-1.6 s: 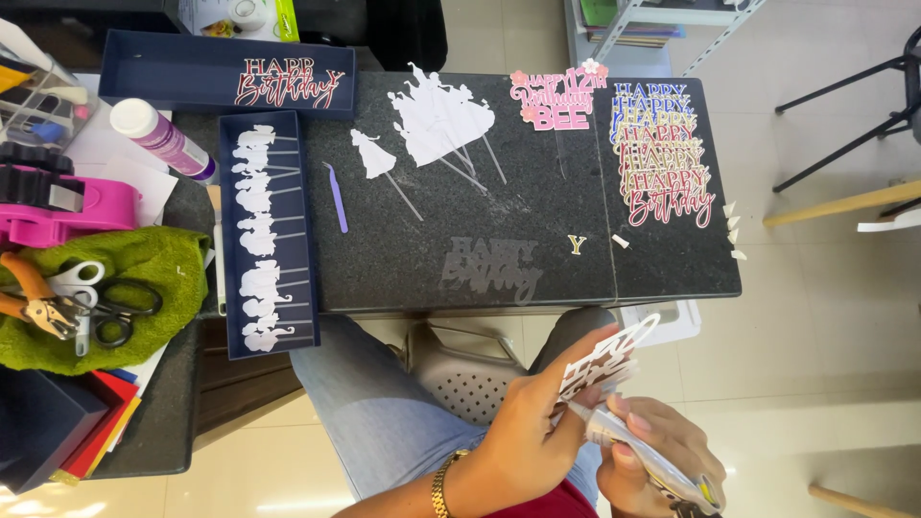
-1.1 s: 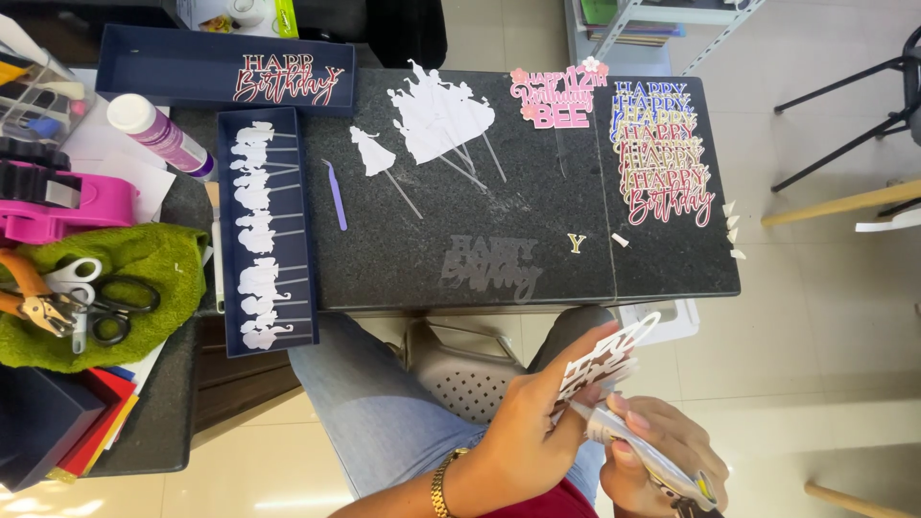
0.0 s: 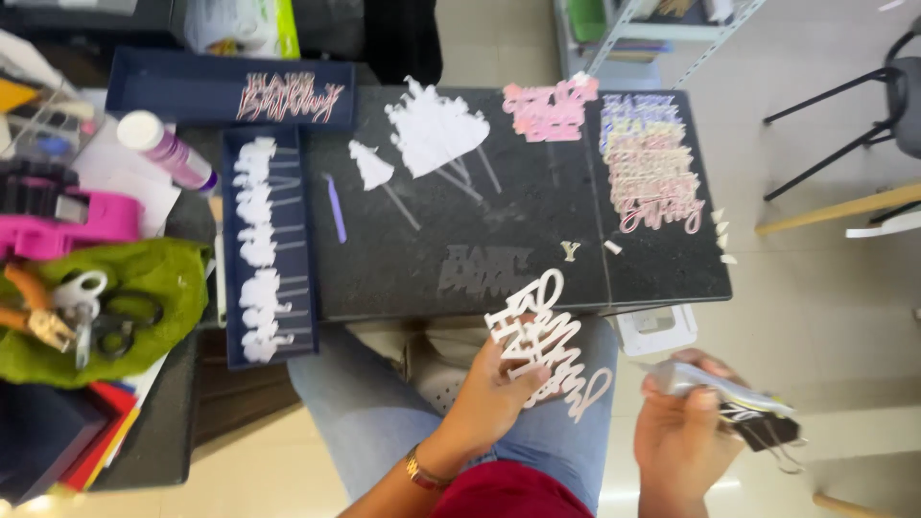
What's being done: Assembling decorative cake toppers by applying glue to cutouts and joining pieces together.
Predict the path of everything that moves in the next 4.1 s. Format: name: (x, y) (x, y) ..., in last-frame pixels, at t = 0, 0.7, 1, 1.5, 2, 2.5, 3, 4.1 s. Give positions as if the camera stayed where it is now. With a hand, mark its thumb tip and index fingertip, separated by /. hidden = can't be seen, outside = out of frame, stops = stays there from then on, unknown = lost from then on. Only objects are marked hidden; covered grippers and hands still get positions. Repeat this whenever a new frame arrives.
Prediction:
white Happy Birthday cutout: (548, 345) (604, 348) (658, 355) (692, 370) (680, 367) (668, 376) (662, 383) (650, 383)
glue tube with black binder clip: (719, 396) (781, 437) (792, 466) (751, 488) (739, 483) (735, 473) (738, 470) (734, 457)
left hand: (544, 370)/(536, 318) (604, 372)/(601, 341) (651, 383)/(663, 366) (667, 407)/(698, 386) (660, 403)/(690, 387) (649, 409)/(672, 386) (646, 415)/(665, 394) (634, 413)/(652, 389)
right hand: (699, 394)/(714, 374) (781, 440)/(755, 418) (792, 463)/(786, 442) (729, 464)/(739, 435) (716, 452)/(725, 431) (722, 445)/(732, 426) (723, 440)/(730, 425) (722, 431)/(725, 416)

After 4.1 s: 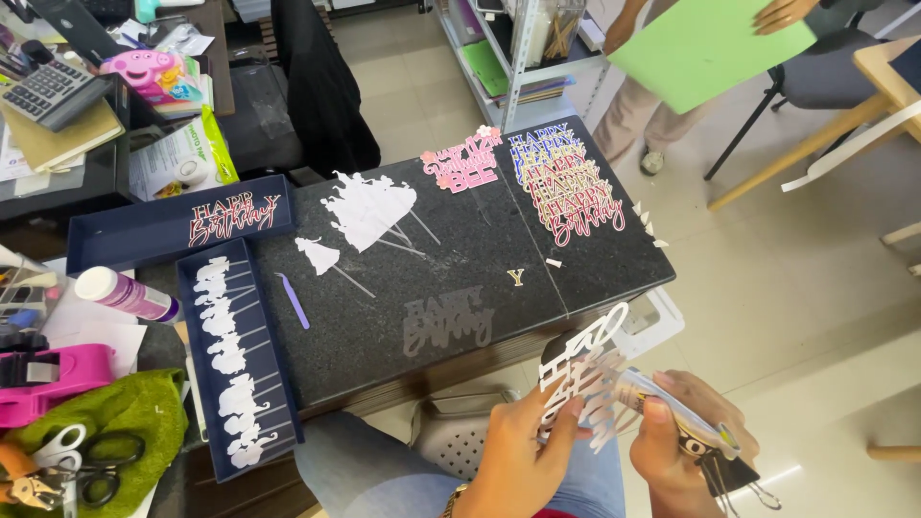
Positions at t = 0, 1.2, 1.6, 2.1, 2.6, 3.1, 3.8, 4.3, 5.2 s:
white Happy Birthday cutout: (584, 373) (559, 360) (541, 361) (564, 361) (573, 369) stops
glue tube with black binder clip: (679, 419) (678, 420) (656, 381) (672, 417) (679, 407) (676, 411) (695, 412) (679, 425) (678, 433)
left hand: (578, 405)/(588, 378) (562, 396)/(560, 354) (548, 385)/(540, 352) (570, 394)/(569, 354) (573, 402)/(575, 363) (574, 400)/(575, 364) (577, 403)/(581, 364) stops
right hand: (659, 397)/(664, 384) (655, 411)/(655, 392) (662, 384)/(627, 372) (650, 403)/(656, 383) (660, 392)/(666, 374) (661, 399)/(678, 390) (682, 394)/(698, 389) (660, 409)/(669, 394) (662, 416)/(669, 405)

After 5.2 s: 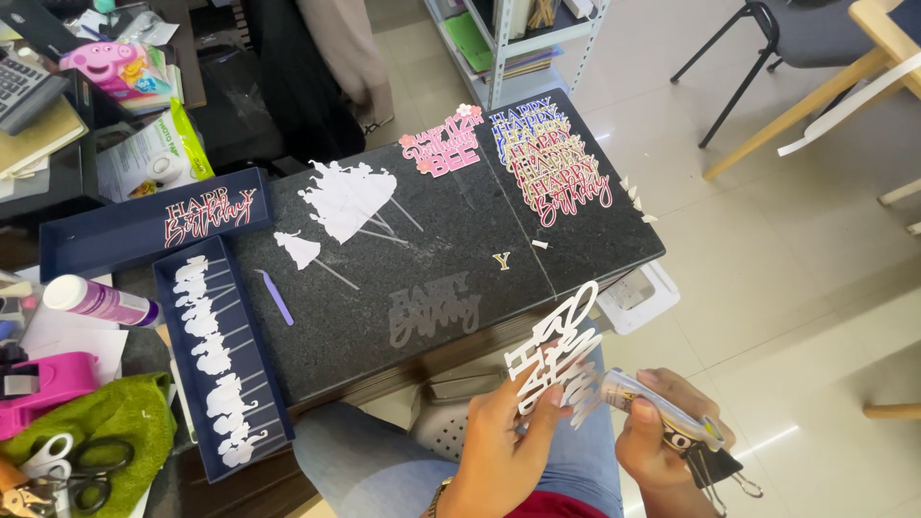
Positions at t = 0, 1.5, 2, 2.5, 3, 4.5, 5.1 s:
white Happy Birthday cutout: (557, 357) (557, 358) (530, 350) (510, 352) (546, 350) (545, 361) (545, 370)
glue tube with black binder clip: (663, 413) (642, 425) (703, 491) (752, 502) (795, 511) (615, 418) (615, 414)
left hand: (557, 392)/(564, 353) (558, 401)/(556, 350) (539, 392)/(536, 350) (511, 385)/(498, 351) (526, 373)/(519, 354) (523, 390)/(529, 357) (522, 395)/(532, 368)
right hand: (646, 398)/(655, 385) (627, 407)/(632, 387) (780, 514)/(724, 496) unknown

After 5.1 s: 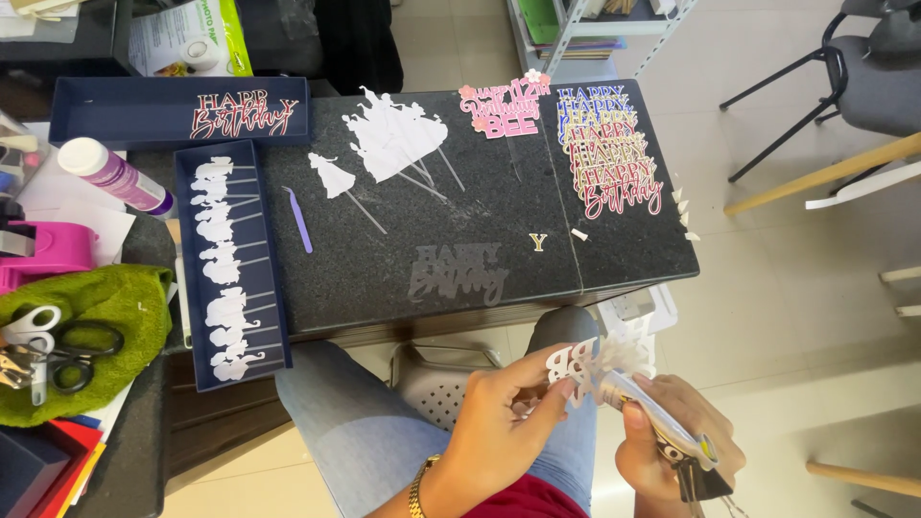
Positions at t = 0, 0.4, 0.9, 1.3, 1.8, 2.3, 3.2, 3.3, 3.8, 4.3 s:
white Happy Birthday cutout: (600, 363) (602, 368) (598, 369) (598, 368) (602, 369) (596, 360) (597, 365) (596, 361) (578, 345) (598, 345)
glue tube with black binder clip: (661, 423) (661, 424) (669, 421) (669, 430) (667, 434) (662, 430) (656, 433) (654, 433) (685, 438) (654, 441)
left hand: (569, 383)/(585, 357) (568, 389)/(589, 360) (566, 387)/(581, 352) (562, 388)/(580, 353) (563, 389)/(583, 357) (558, 383)/(577, 351) (558, 393)/(585, 358) (554, 392)/(583, 351) (551, 376)/(568, 328) (554, 380)/(574, 326)
right hand: (633, 407)/(642, 387) (633, 405)/(647, 387) (643, 399)/(651, 388) (642, 411)/(648, 404) (640, 417)/(651, 405) (635, 412)/(644, 402) (628, 415)/(640, 402) (630, 417)/(639, 404) (662, 426)/(675, 413) (626, 423)/(638, 411)

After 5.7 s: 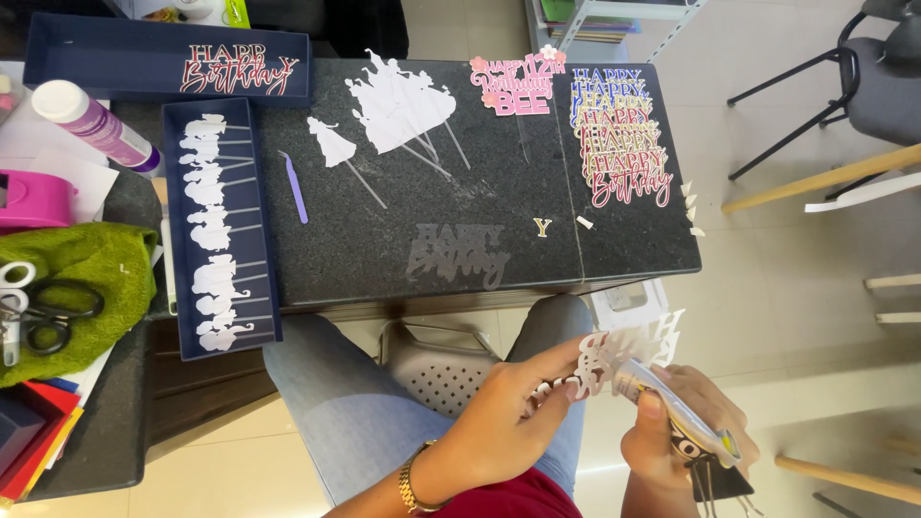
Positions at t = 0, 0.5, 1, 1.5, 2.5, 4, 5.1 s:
white Happy Birthday cutout: (616, 360) (617, 362) (612, 356) (607, 349) (615, 349) (610, 341) (611, 342)
glue tube with black binder clip: (679, 414) (672, 412) (663, 416) (649, 425) (662, 434) (640, 433) (627, 433)
left hand: (571, 386)/(603, 335) (565, 391)/(610, 340) (559, 386)/(600, 334) (563, 381)/(597, 329) (564, 381)/(601, 328) (555, 361)/(586, 316) (555, 362)/(591, 321)
right hand: (650, 392)/(662, 388) (644, 396)/(658, 388) (637, 400)/(646, 395) (621, 405)/(630, 395) (634, 414)/(644, 404) (614, 414)/(622, 403) (602, 412)/(608, 407)

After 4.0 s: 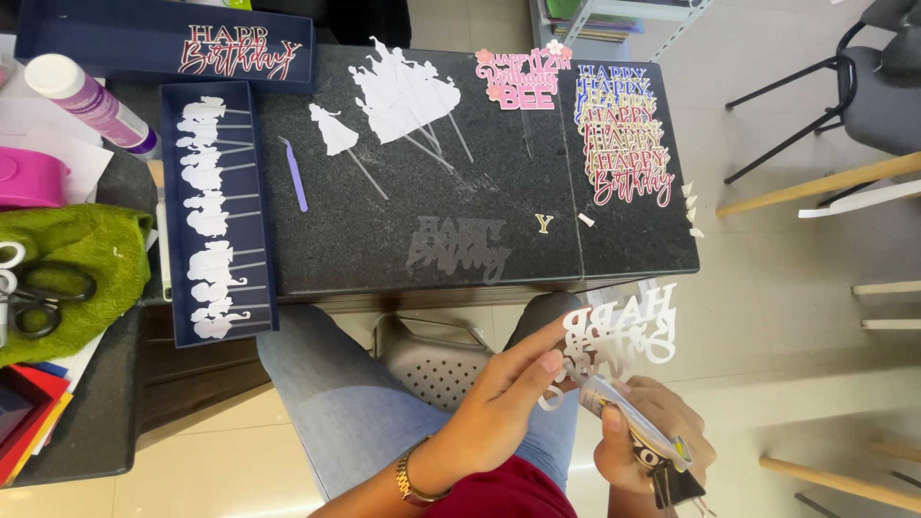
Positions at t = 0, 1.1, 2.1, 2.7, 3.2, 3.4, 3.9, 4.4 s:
white Happy Birthday cutout: (612, 337) (614, 338) (606, 338) (611, 344) (614, 334) (626, 355) (616, 360) (588, 358)
glue tube with black binder clip: (638, 429) (625, 428) (606, 440) (617, 444) (791, 443) (781, 389) (736, 335) (726, 325)
left hand: (557, 355)/(587, 311) (557, 355)/(592, 316) (544, 349)/(592, 315) (539, 338)/(586, 318) (518, 313)/(588, 306) (554, 337)/(611, 331) (516, 339)/(625, 360) (510, 363)/(612, 369)
right hand: (612, 410)/(620, 399) (601, 407)/(606, 402) (582, 419)/(589, 408) (585, 425)/(592, 407) (813, 457)/(796, 385) (814, 391)/(776, 374) (758, 326)/(722, 321) (730, 323)/(680, 304)

